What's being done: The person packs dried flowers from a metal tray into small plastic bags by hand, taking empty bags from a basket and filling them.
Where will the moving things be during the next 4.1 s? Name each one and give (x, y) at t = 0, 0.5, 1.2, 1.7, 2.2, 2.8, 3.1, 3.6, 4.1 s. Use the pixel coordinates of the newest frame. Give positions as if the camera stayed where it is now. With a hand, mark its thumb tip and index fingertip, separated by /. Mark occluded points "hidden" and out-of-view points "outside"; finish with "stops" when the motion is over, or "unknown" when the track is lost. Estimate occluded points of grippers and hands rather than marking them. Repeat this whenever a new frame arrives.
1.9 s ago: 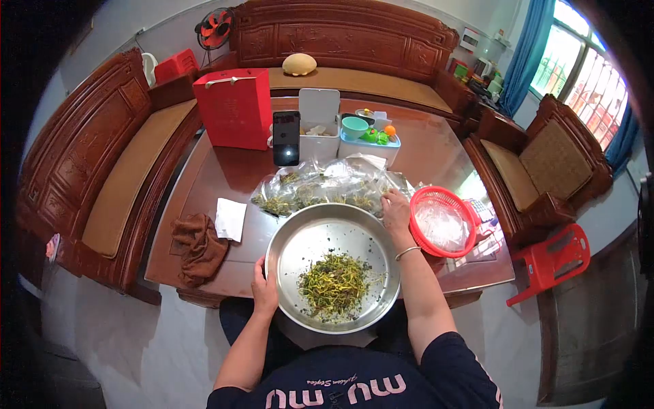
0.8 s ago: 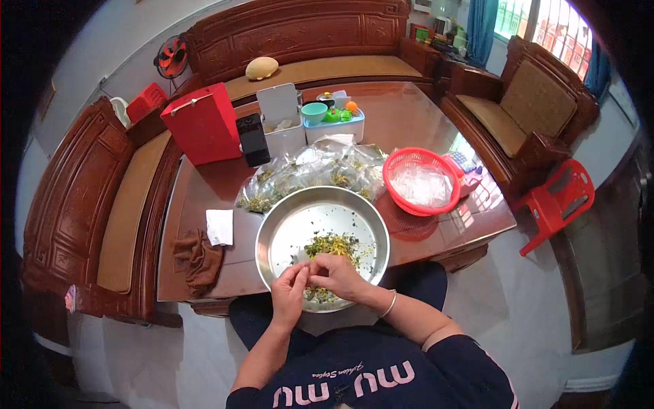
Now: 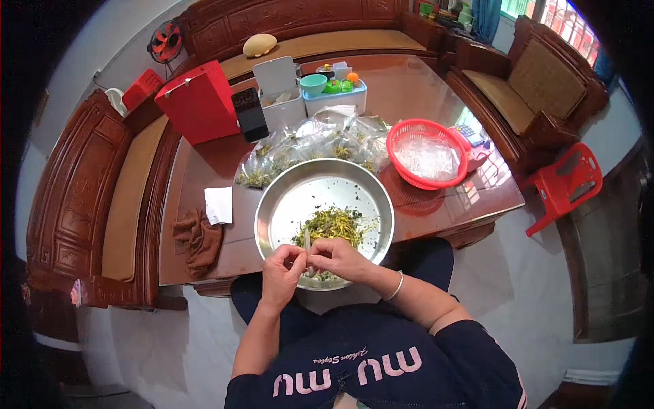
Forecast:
small clear plastic bag: (308, 243) (309, 240) (308, 243) (314, 250) (308, 232) (305, 230) (315, 224) stops
left hand: (304, 257)/(305, 258) (297, 255)/(296, 257) (295, 251)/(295, 254) (297, 243)/(302, 241) (295, 247)/(292, 234) (304, 236)/(292, 215) (309, 222)/(304, 199) (309, 224)/(305, 205) (322, 239)/(314, 213)
right hand: (313, 263)/(315, 265) (326, 245)/(329, 245) (317, 258)/(316, 255) (321, 236)/(327, 238) (335, 214)/(332, 217) (331, 218)/(326, 219) (329, 217)/(324, 218) (326, 219)/(321, 219) (326, 218)/(319, 218)

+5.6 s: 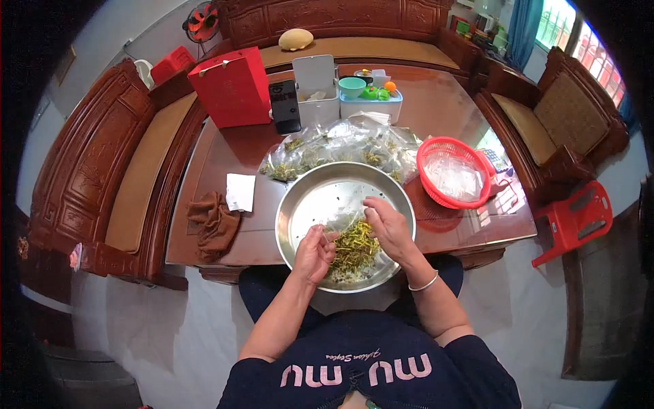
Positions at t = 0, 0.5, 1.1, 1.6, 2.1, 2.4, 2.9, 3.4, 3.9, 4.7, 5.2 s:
small clear plastic bag: (345, 218) (345, 223) (344, 225) (345, 224) (346, 223) (341, 221) (367, 224) (458, 177) stops
small clear plastic bag: hidden hidden hidden hidden hidden hidden hidden hidden (393, 161) (347, 176) (318, 237)
left hand: (320, 229)/(323, 229) (323, 233)/(326, 232) (325, 230)/(330, 228) (330, 233)/(335, 227) (325, 230)/(334, 228) (324, 230)/(332, 228) (325, 231)/(328, 227) (255, 235)/(256, 230) (268, 235)/(266, 230) (284, 234)/(284, 226) (331, 252)/(330, 252)
right hand: (367, 215)/(364, 210) (362, 223)/(363, 221) (361, 217)/(360, 217) (363, 213)/(361, 211) (362, 217)/(361, 218) (361, 215)/(361, 213) (391, 214)/(386, 208) (470, 173)/(473, 167) (392, 162)/(393, 155) (362, 191)/(357, 191) (341, 254)/(339, 253)

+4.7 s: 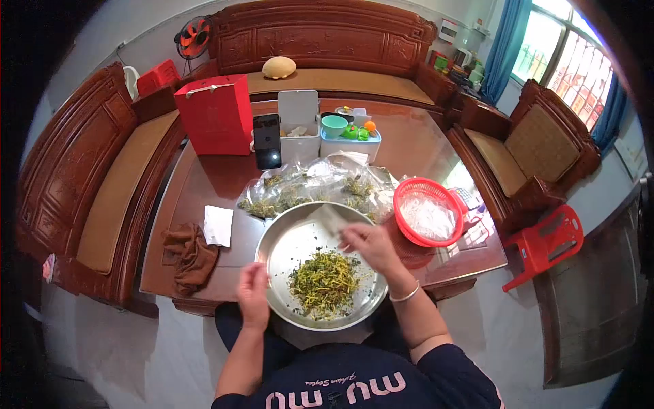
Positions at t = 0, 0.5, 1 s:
small clear plastic bag: (331, 220) (302, 280) (310, 287)
left hand: (267, 274)/(267, 267) (315, 293)/(314, 293) (311, 308)/(314, 308)
right hand: (345, 235)/(339, 235) (325, 296)/(324, 295) (318, 314)/(325, 313)

